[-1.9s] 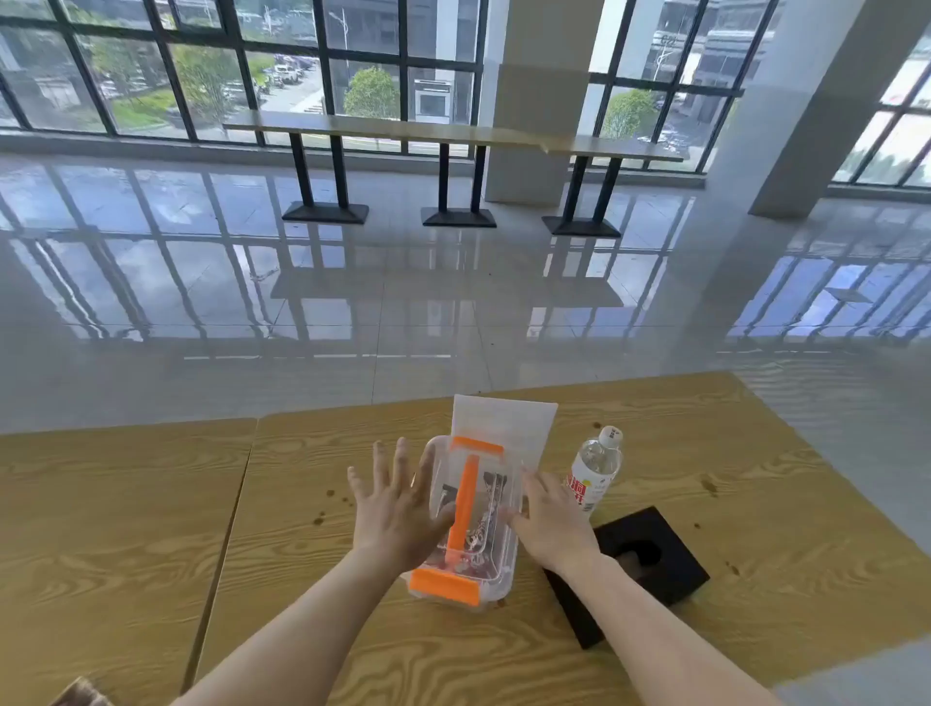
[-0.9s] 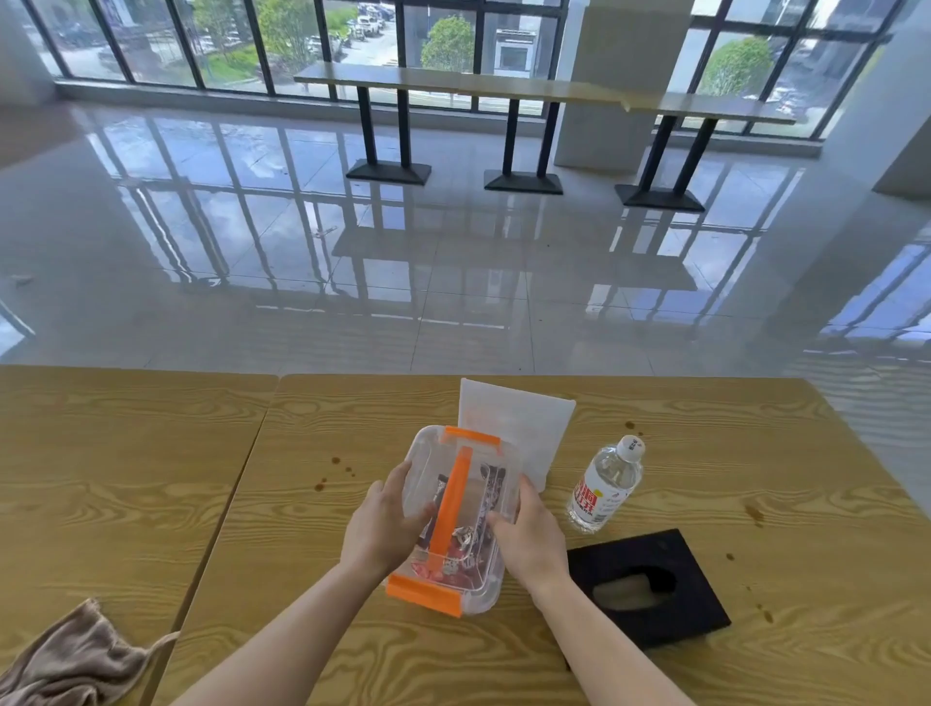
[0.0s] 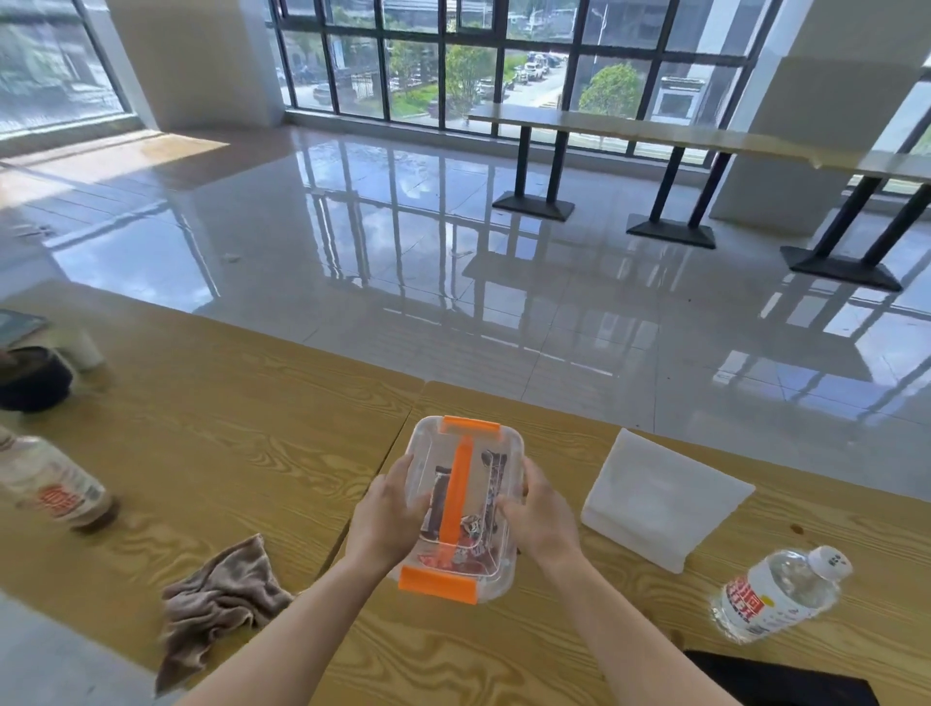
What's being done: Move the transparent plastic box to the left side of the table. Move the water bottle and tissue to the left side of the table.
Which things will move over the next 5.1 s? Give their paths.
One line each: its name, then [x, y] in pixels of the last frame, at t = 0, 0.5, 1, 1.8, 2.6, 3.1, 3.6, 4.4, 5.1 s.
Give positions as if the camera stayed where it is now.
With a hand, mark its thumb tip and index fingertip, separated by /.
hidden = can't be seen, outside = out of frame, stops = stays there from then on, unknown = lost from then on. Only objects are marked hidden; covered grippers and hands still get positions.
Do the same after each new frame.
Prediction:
clear plastic box with orange handle: [457, 509] [359, 460] [317, 443] [260, 421] stops
white tissue-like sheet stand: [663, 498] [663, 498] [663, 498] [663, 498] [663, 498] [663, 498] [663, 498] [663, 498] [617, 469]
clear water bottle with white cap: [777, 595] [777, 595] [777, 595] [777, 595] [777, 595] [777, 595] [777, 595] [777, 595] [733, 571]
left hand: [426, 485]/[410, 448] [327, 438]/[320, 410] [281, 420]/[276, 396] [223, 401]/[213, 381] [267, 405]/[255, 367] [413, 436]/[408, 390] [590, 479]/[592, 426] [675, 474]/[681, 448] [604, 416]/[615, 423]
right hand: [501, 496]/[511, 448] [396, 445]/[403, 412] [347, 427]/[356, 394] [289, 400]/[300, 367] [312, 395]/[336, 375] [472, 442]/[486, 429] [679, 549]/[686, 530] [808, 560]/[844, 522] [757, 533]/[770, 512]

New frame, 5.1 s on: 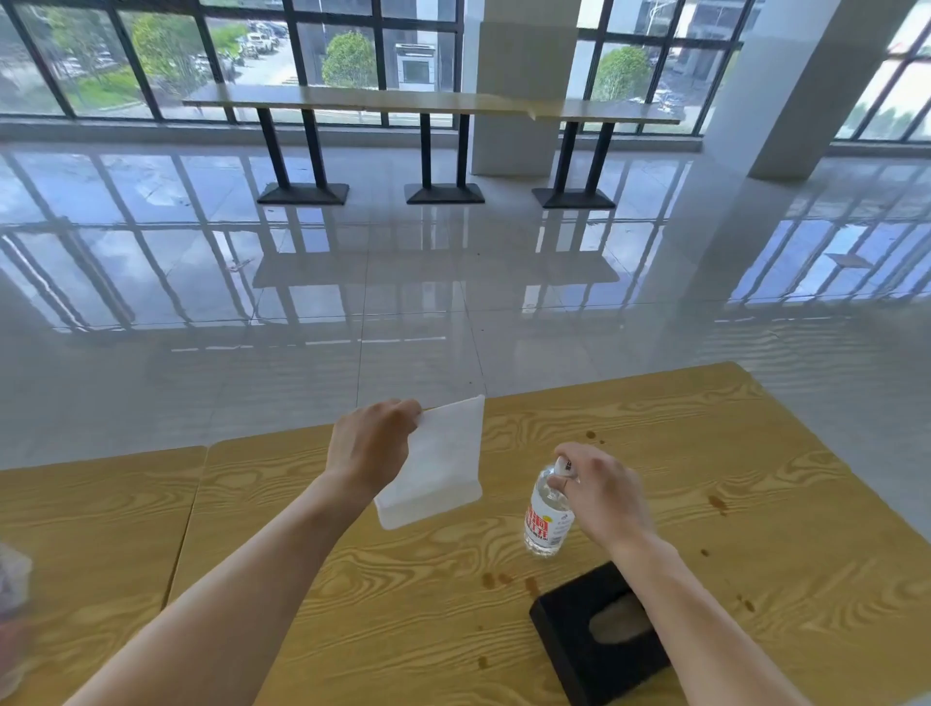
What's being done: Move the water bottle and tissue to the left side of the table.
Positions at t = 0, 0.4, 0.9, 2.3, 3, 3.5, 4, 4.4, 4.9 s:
white tissue-like sheet stand: [435, 461] [336, 484] [178, 491] [9, 451] outside outside stops
clear water bottle with white cap: [550, 511] [461, 489] [320, 480] [89, 498] stops
left hand: [396, 424]/[409, 427] [277, 455]/[287, 456] [76, 472]/[77, 483] outside outside outside [115, 467]/[101, 421] [296, 495]/[288, 451] [508, 572]/[497, 528]
right hand: [552, 476]/[557, 451] [457, 456]/[464, 430] [304, 443]/[310, 425] [16, 459]/[23, 441] [1, 470]/[6, 438] [22, 446]/[53, 408] [194, 464]/[220, 421] [377, 491]/[395, 455] [579, 537]/[591, 504]

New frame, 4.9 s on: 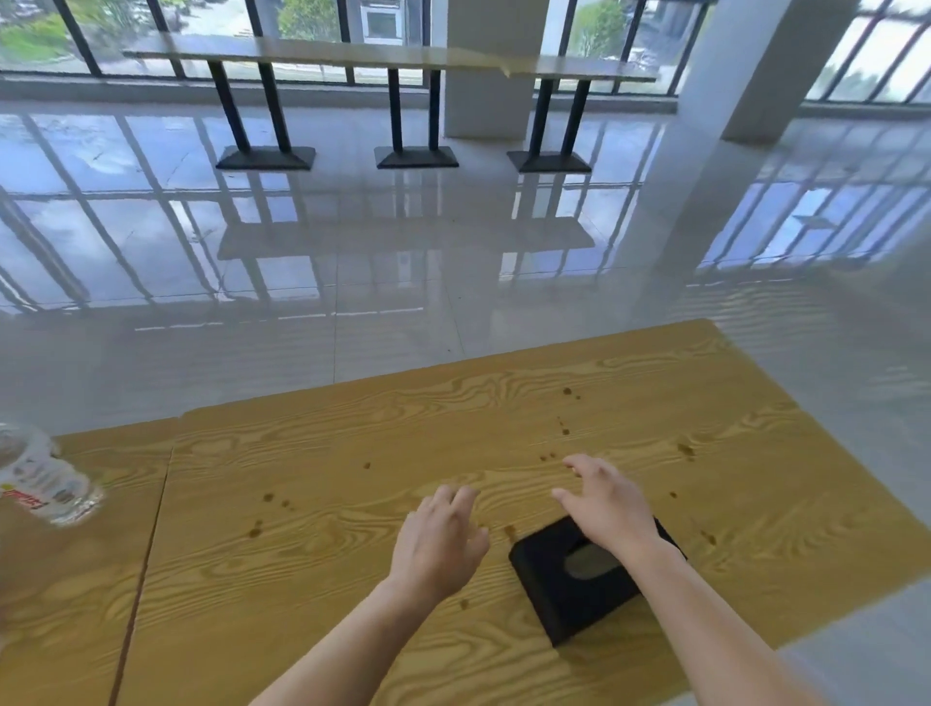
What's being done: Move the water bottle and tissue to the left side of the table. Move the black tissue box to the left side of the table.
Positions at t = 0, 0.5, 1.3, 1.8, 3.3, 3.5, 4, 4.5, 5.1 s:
black tissue box: [589, 571] [601, 561] [550, 525] [402, 533] [36, 619] [42, 611] stops
left hand: [488, 521]/[476, 480] [576, 546]/[528, 513] [516, 524]/[490, 495] [363, 543]/[328, 513] outside outside outside outside outside
right hand: [556, 485]/[566, 453] [621, 528]/[651, 499] [578, 491]/[597, 475] [433, 483]/[453, 461] [82, 563]/[83, 515] [84, 560]/[83, 518] [81, 556]/[70, 514] [113, 580]/[118, 523] [146, 662]/[130, 612]

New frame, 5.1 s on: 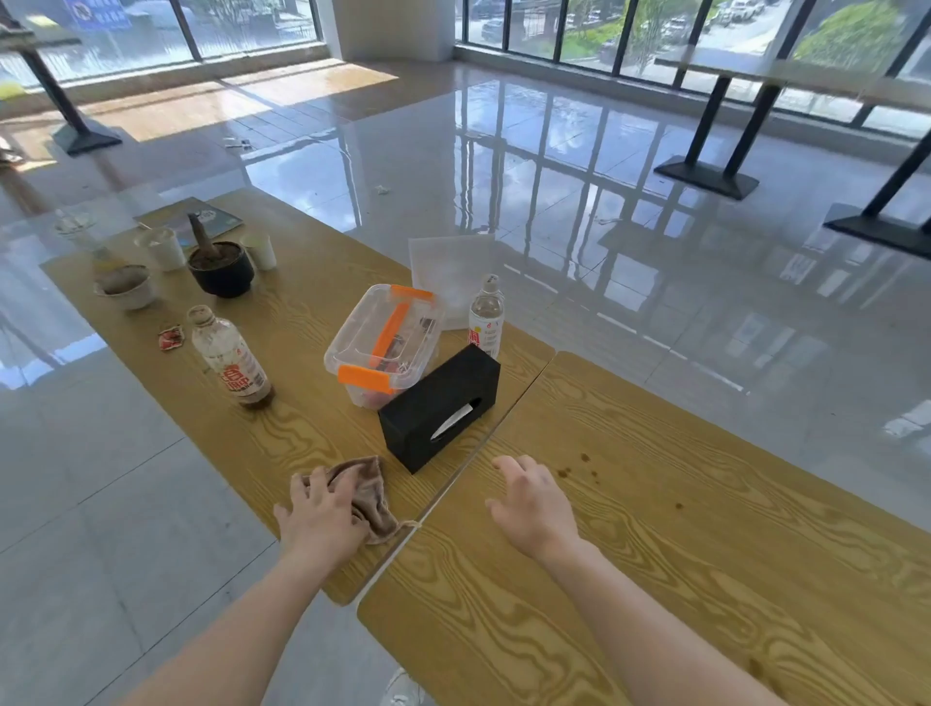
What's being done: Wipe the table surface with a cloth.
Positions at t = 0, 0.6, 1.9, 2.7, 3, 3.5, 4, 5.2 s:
brown cloth: [354, 499] [377, 515] outside outside outside outside outside outside
left hand: [365, 515]/[353, 469] [363, 529]/[362, 488] [568, 647]/[579, 591] [604, 669]/[616, 612] [607, 669]/[616, 613] outside/[747, 685] outside/[751, 688] outside
right hand: [489, 495]/[496, 456] [500, 523]/[513, 490] outside outside/[692, 694] outside/[739, 705] outside outside outside

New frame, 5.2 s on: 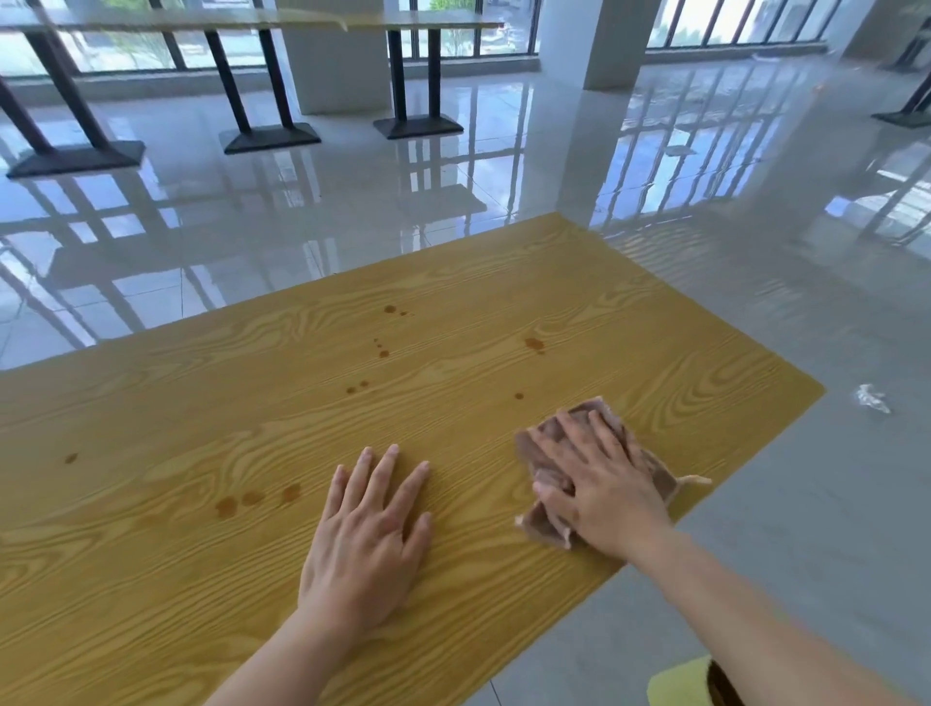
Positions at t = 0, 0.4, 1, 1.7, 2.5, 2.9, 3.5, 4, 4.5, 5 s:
brown cloth: [594, 470] [586, 440] [582, 402] [589, 351] [594, 344] [556, 394] [457, 406] [380, 409] [374, 493] [388, 535]
left hand: [429, 511]/[424, 456] [459, 460]/[447, 419] [474, 435]/[456, 393] [473, 433]/[457, 389] [472, 436]/[454, 395] [470, 439]/[446, 401] [263, 575]/[229, 542] [215, 582]/[142, 552] [219, 579]/[147, 547] [220, 577]/[149, 544]
right hand: [544, 481]/[541, 425] [541, 451]/[533, 401] [530, 412]/[535, 366] [544, 348]/[548, 318] [554, 353]/[550, 320] [521, 419]/[501, 374] [405, 431]/[400, 381] [335, 436]/[323, 392] [328, 549]/[289, 497] [358, 603]/[309, 543]

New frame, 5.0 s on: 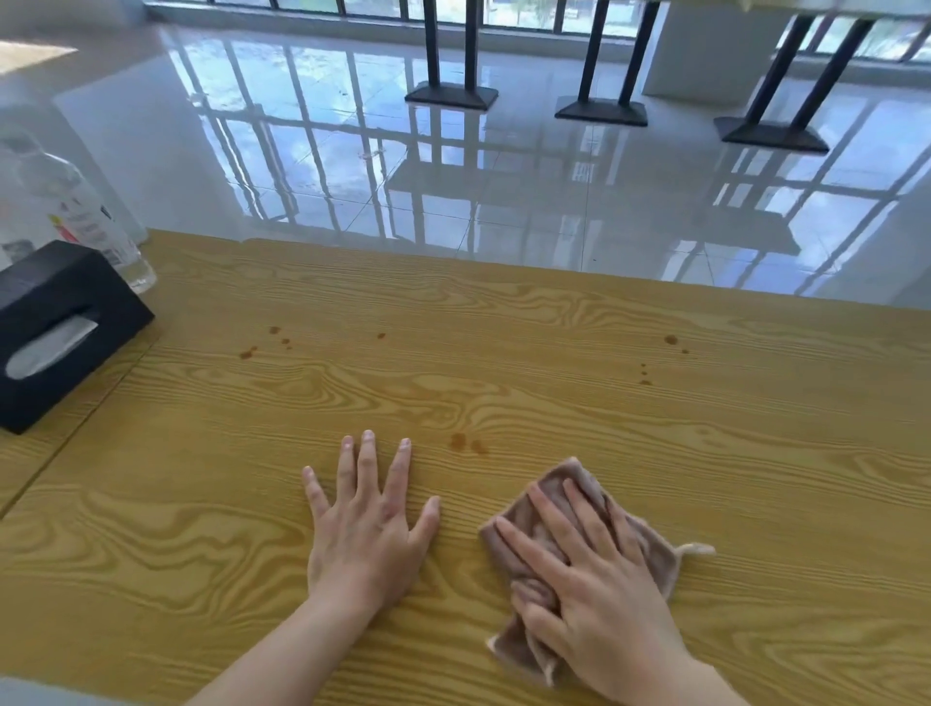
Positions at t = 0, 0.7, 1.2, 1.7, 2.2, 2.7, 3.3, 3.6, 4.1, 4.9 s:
brown cloth: [577, 568] [489, 449] [615, 479] [638, 449] [719, 422] [712, 398] [677, 365] [567, 338] [448, 354] [453, 322]
left hand: [436, 496]/[402, 432] [406, 498]/[387, 435] [502, 409]/[497, 360] [506, 407]/[501, 361] [506, 410]/[499, 361] [503, 412]/[496, 363] [503, 413]/[496, 366] [499, 415]/[491, 373] [278, 412]/[261, 377] [287, 415]/[264, 378]
right hand: [522, 604]/[507, 520] [432, 458]/[432, 402] [565, 489]/[567, 427] [590, 461]/[582, 403] [663, 432]/[666, 380] [664, 403]/[667, 355] [632, 376]/[629, 332] [520, 342]/[524, 303] [401, 369]/[399, 326] [408, 322]/[419, 287]

